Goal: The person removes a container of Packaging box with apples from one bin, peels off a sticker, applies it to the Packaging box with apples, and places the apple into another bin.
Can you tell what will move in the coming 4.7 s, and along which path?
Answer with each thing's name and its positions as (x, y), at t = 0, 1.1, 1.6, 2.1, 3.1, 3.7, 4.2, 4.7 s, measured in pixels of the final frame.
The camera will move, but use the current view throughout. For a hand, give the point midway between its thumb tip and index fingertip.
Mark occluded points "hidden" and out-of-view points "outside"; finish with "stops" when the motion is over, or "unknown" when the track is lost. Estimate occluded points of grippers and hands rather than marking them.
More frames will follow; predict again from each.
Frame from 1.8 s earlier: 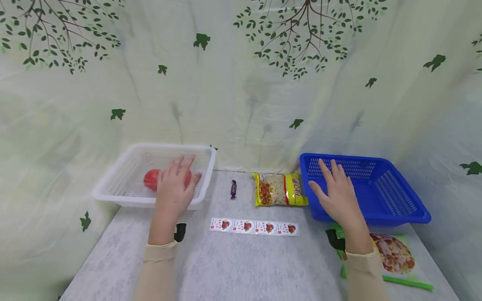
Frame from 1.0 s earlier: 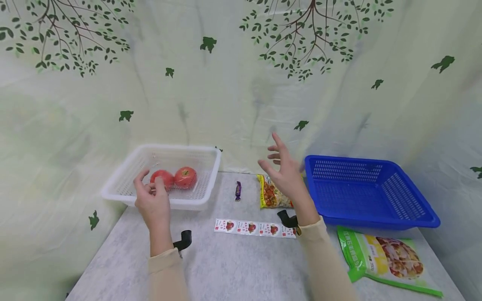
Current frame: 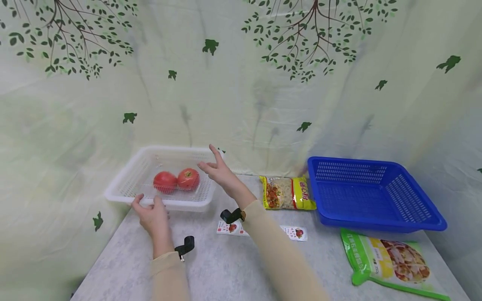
clear plastic box with two apples: (177, 179) (177, 179) (174, 179) (174, 176) (175, 164) (192, 175) (227, 193) (254, 212)
right hand: (198, 154) (184, 169) (181, 173) (180, 173) (189, 165) (216, 170) (253, 189) (281, 212)

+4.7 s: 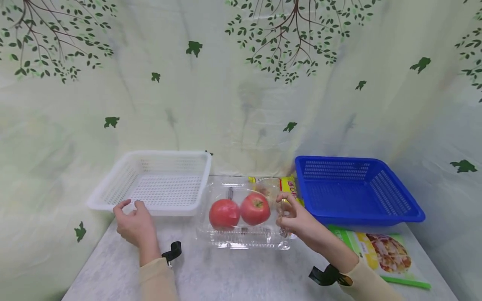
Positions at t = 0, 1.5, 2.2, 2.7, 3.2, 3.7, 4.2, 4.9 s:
clear plastic box with two apples: (242, 213) (258, 257) stops
white strip of fruit stickers: (251, 232) (251, 232) (251, 232) (251, 232) (251, 232) (251, 232) (263, 227) (266, 223)
single fruit label sticker: (285, 231) (285, 231) (285, 231) (285, 231) (285, 231) (285, 231) (285, 229) (286, 216)
left hand: (126, 201) (220, 251) (213, 242) (205, 231) (206, 224) (205, 228) stops
right hand: (269, 212) (286, 255) (289, 245) (293, 228) (283, 227) (286, 231) (285, 230) (284, 216)

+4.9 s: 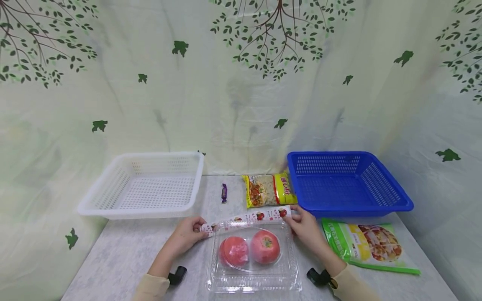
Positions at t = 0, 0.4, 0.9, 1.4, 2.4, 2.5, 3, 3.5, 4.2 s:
white strip of fruit stickers: (247, 220) (246, 217) (243, 205) (243, 203) (256, 243) stops
single fruit label sticker: (279, 213) (278, 209) (274, 193) (270, 177) (260, 217) stops
left hand: (201, 231) (199, 232) (199, 225) (202, 208) (247, 200) stops
right hand: (278, 213) (276, 213) (274, 193) (271, 173) (257, 203) (257, 201) (254, 203) (255, 205) (259, 201)

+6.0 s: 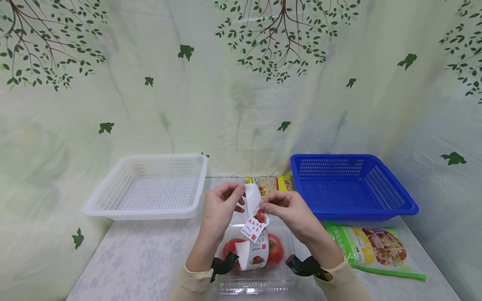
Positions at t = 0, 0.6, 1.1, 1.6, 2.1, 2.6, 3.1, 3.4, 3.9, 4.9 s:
white strip of fruit stickers: (255, 243) (260, 227) (250, 214) (195, 220) (168, 263) (165, 264) (164, 260) stops
single fruit label sticker: (255, 225) (269, 197) (275, 196) (276, 202) (278, 205) (278, 205) (275, 212) (268, 223) (264, 230) (258, 220)
left hand: (239, 187) (258, 219) (243, 207) (186, 199) (172, 228) (162, 237) (184, 219) (239, 217) (254, 222) (248, 217)
right hand: (253, 205) (272, 184) (278, 183) (276, 188) (279, 192) (279, 193) (274, 199) (265, 207) (259, 212) (258, 216)

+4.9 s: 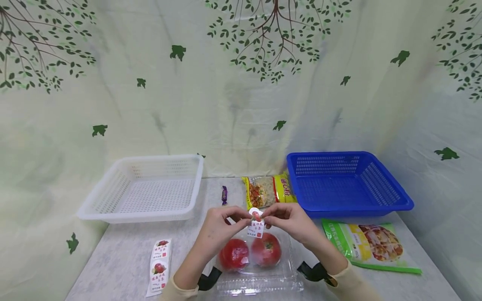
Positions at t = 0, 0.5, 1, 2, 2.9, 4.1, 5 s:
single fruit label sticker: (256, 222) (254, 241) (251, 250) (254, 247) (255, 244) stops
left hand: (245, 220) (243, 239) (240, 249) (242, 245) (242, 242) (245, 248) (247, 261)
right hand: (256, 218) (251, 236) (249, 245) (251, 241) (253, 240) (250, 249) (253, 263)

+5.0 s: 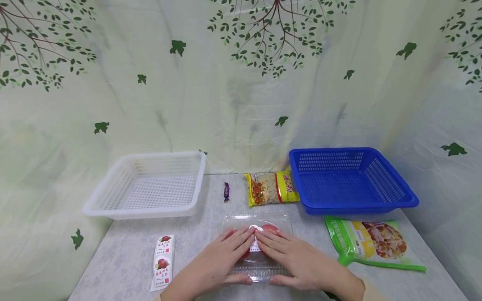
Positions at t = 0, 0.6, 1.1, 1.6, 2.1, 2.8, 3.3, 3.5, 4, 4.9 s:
clear plastic box with two apples: (257, 247) (257, 247) (257, 247) (257, 247) (257, 247) (258, 249) (270, 236) (282, 221) (313, 184) (336, 164)
single fruit label sticker: (255, 238) (255, 238) (255, 238) (255, 238) (255, 238) (257, 240) (268, 226) (281, 213) (310, 175) (337, 155)
left hand: (249, 258) (248, 258) (248, 265) (242, 249) (217, 229) (221, 241) (231, 230) (242, 217) (273, 179) (308, 159)
right hand: (255, 260) (254, 253) (255, 258) (259, 253) (280, 228) (280, 238) (294, 221) (306, 207) (336, 170) (355, 150)

